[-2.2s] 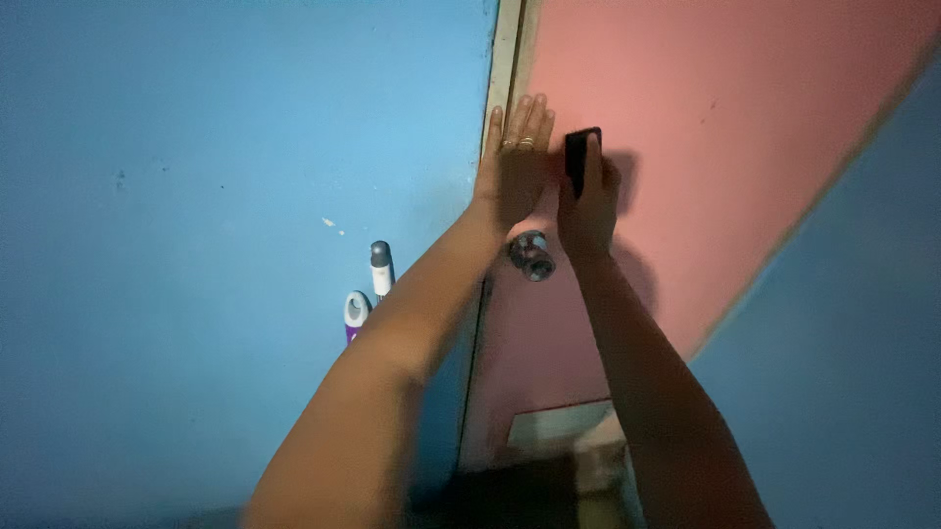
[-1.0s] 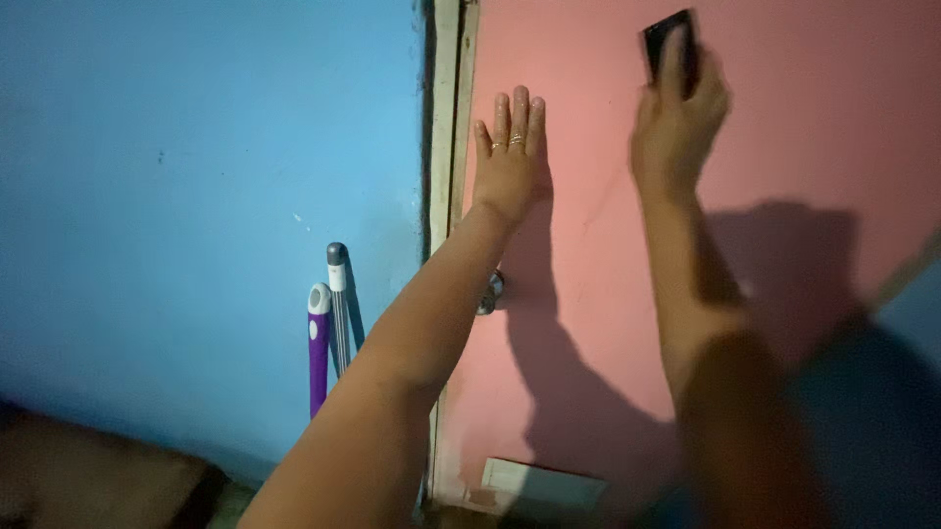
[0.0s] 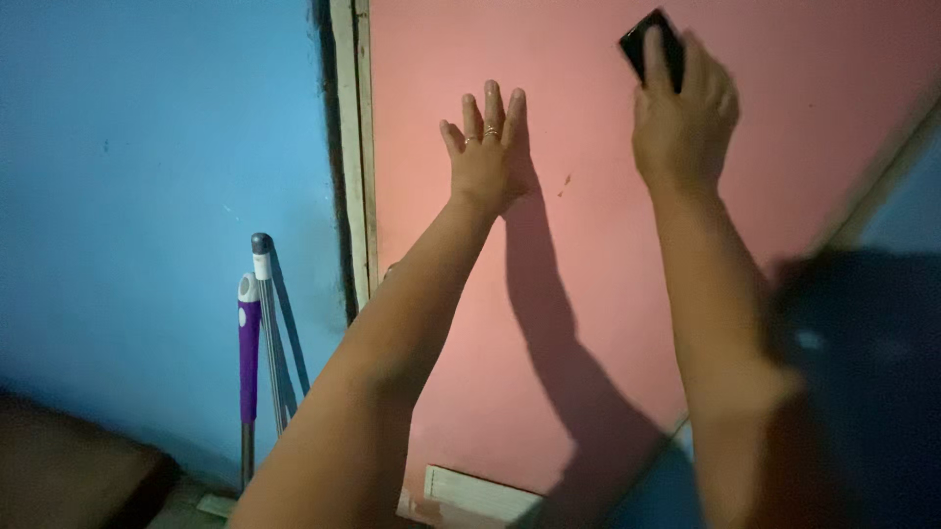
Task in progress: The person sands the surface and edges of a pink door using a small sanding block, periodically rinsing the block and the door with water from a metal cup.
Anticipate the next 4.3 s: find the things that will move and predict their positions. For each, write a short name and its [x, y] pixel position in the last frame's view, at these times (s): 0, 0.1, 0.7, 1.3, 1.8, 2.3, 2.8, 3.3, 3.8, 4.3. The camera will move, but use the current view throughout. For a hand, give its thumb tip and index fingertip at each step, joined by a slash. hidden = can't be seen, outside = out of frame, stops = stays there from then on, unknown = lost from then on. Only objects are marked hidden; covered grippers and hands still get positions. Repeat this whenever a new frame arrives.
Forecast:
black sanding block: [653, 53] [661, 37] [631, 44] [570, 103] [629, 46] outside [668, 4] [648, 38] [622, 90] [610, 81]
left hand: [518, 180]/[516, 88] [521, 187]/[515, 88] [528, 165]/[514, 54] [533, 134]/[513, 34] [527, 136]/[516, 36] [539, 146]/[514, 32] [539, 132]/[522, 14] [541, 143]/[519, 18] [537, 132]/[516, 15] [539, 131]/[515, 12]
right hand: [640, 92]/[655, 35] [645, 82]/[663, 23] [625, 80]/[635, 31] [568, 120]/[561, 87] [616, 57]/[633, 37] [648, 22]/outside [648, 48]/outside [647, 32]/[653, 43] [622, 93]/[625, 105] [617, 104]/[617, 57]

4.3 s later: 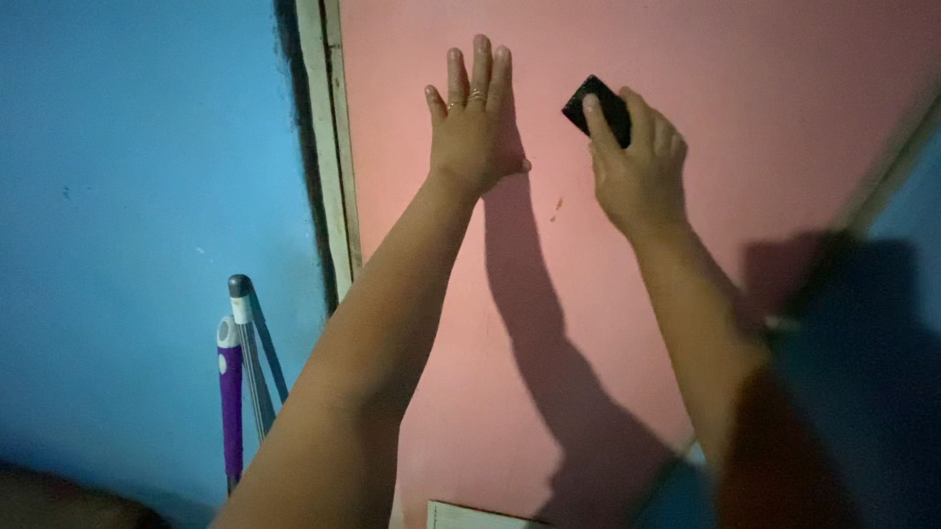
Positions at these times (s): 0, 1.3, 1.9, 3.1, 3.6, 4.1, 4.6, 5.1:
black sanding block: [598, 113] [673, 66] [639, 138] [639, 116] [617, 144] [523, 123] [454, 94] [483, 88]
left hand: [528, 165]/[497, 47] [526, 173]/[499, 56] [522, 176]/[489, 76] [503, 269]/[454, 174] [478, 277]/[447, 186] [432, 274]/[433, 203] [404, 256]/[424, 206] [389, 259]/[421, 207]
right hand: [606, 136]/[604, 90] [675, 63]/[673, 64] [613, 170]/[624, 127] [614, 148]/[639, 98] [589, 176]/[612, 130] [509, 156]/[511, 113] [445, 129]/[431, 86] [479, 129]/[473, 86]

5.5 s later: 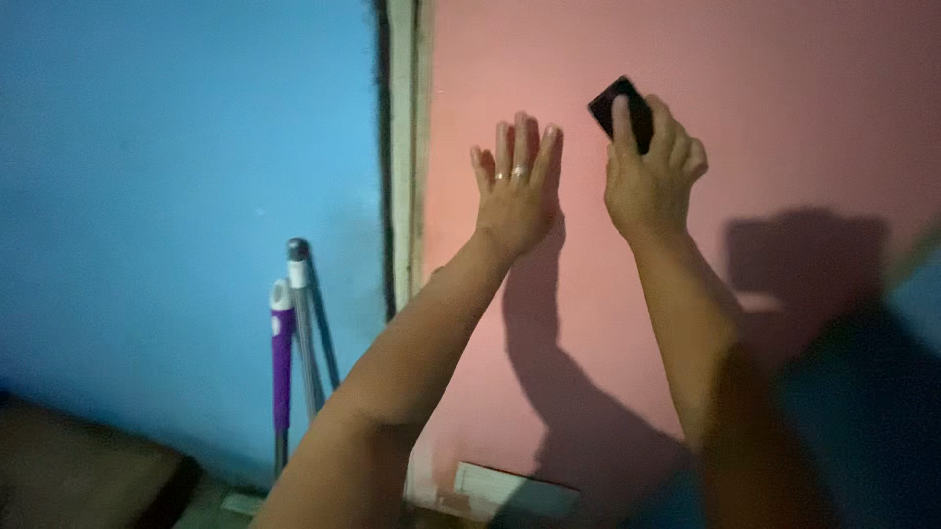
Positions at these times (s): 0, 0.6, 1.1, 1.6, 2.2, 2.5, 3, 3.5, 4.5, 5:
black sanding block: [623, 116] [802, 150] [836, 132] [908, 203] [821, 179] outside outside outside [614, 45] [473, 116]
left hand: [549, 201]/[548, 128] [710, 203]/[685, 74] [711, 206]/[684, 74] [716, 203]/[684, 72] [711, 202]/[679, 73] [716, 203]/[686, 72] [712, 206]/[684, 77] [710, 203]/[680, 75] [541, 235]/[533, 153] [460, 290]/[463, 229]
right hand: [626, 148]/[636, 97] [774, 186]/[816, 136] [814, 169]/[872, 112] [859, 218]/[934, 188] [800, 207]/[858, 162] [892, 138]/outside [903, 98]/outside [918, 18]/outside [617, 98]/[610, 61] [484, 143]/[461, 122]

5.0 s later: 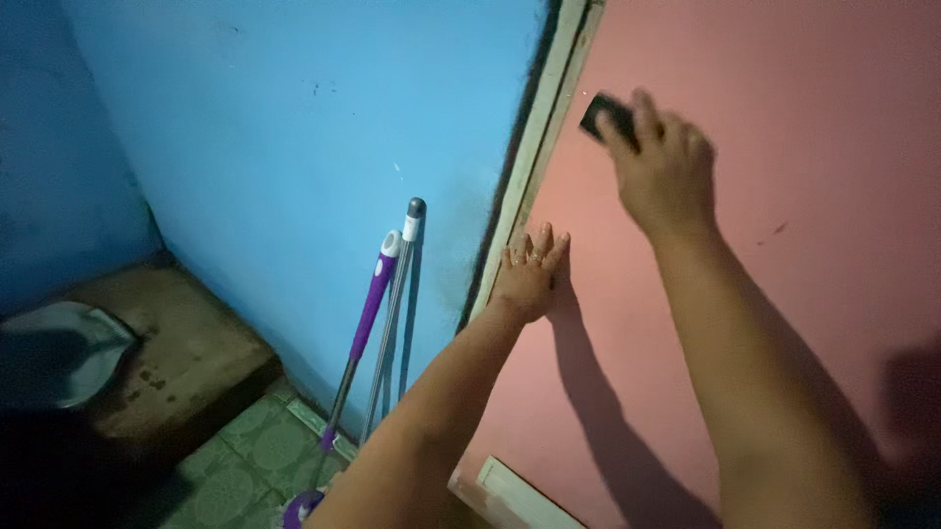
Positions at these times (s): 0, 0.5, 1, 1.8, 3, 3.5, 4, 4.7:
black sanding block: [610, 123] [542, 153] [538, 173] [558, 169] [557, 169] [552, 190] [551, 149] [527, 193]
left hand: [544, 287]/[565, 231] [535, 294]/[559, 240] [538, 306]/[559, 241] [559, 196]/[541, 159] [586, 174]/[537, 149] [557, 203]/[547, 167] [539, 167]/[549, 129] [526, 224]/[529, 182]
right hand: [612, 151]/[597, 127] [562, 170]/[534, 149] [560, 188]/[529, 163] [568, 197]/[556, 156] [713, 114]/[705, 84] [716, 107]/[706, 66] [704, 111]/[700, 79] [709, 112]/[701, 83]

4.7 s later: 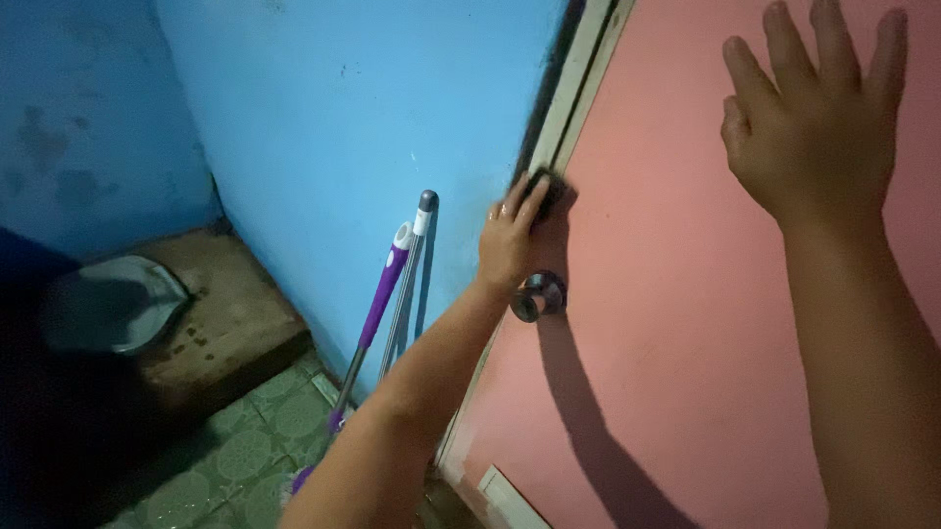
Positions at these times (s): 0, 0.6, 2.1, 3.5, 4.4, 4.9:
black sanding block: [543, 195] [568, 148] [581, 229] [673, 238] [616, 144] [584, 92]
left hand: [539, 229]/[544, 183] [558, 170]/[570, 129] [575, 253]/[590, 216] [660, 266]/[691, 246] unknown

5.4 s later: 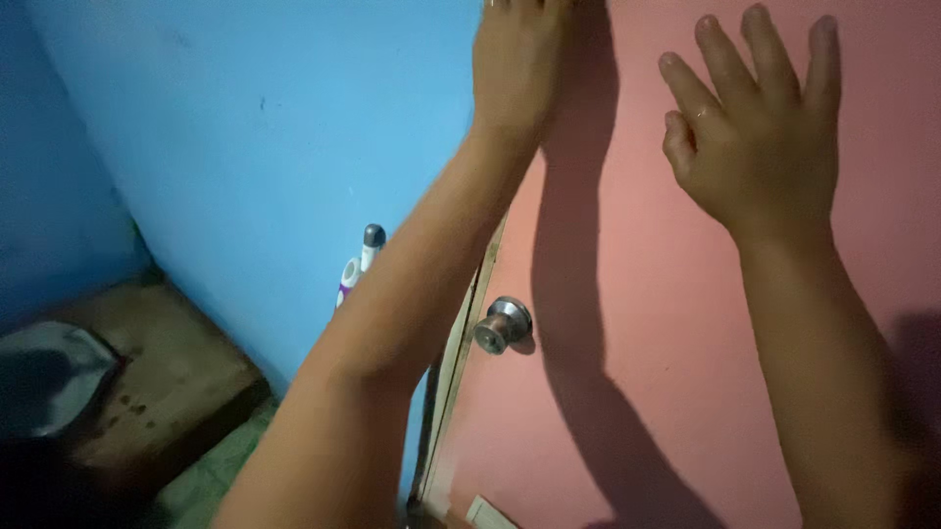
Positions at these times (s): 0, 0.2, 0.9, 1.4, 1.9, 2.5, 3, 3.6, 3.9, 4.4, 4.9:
black sanding block: [530, 120] [534, 123] [491, 237] [506, 175] [480, 256] [483, 256] [485, 260] [516, 148] [500, 199] [534, 59] [517, 141]
left hand: [538, 58]/[556, 1] [525, 155]/[534, 94] [482, 263]/[493, 215] [503, 210]/[503, 166] [491, 277]/[486, 236] [494, 274]/[490, 232] [497, 279]/[486, 235] [516, 182]/[513, 127] [500, 228]/[506, 181] [514, 101]/[531, 49] [504, 180]/[519, 127]

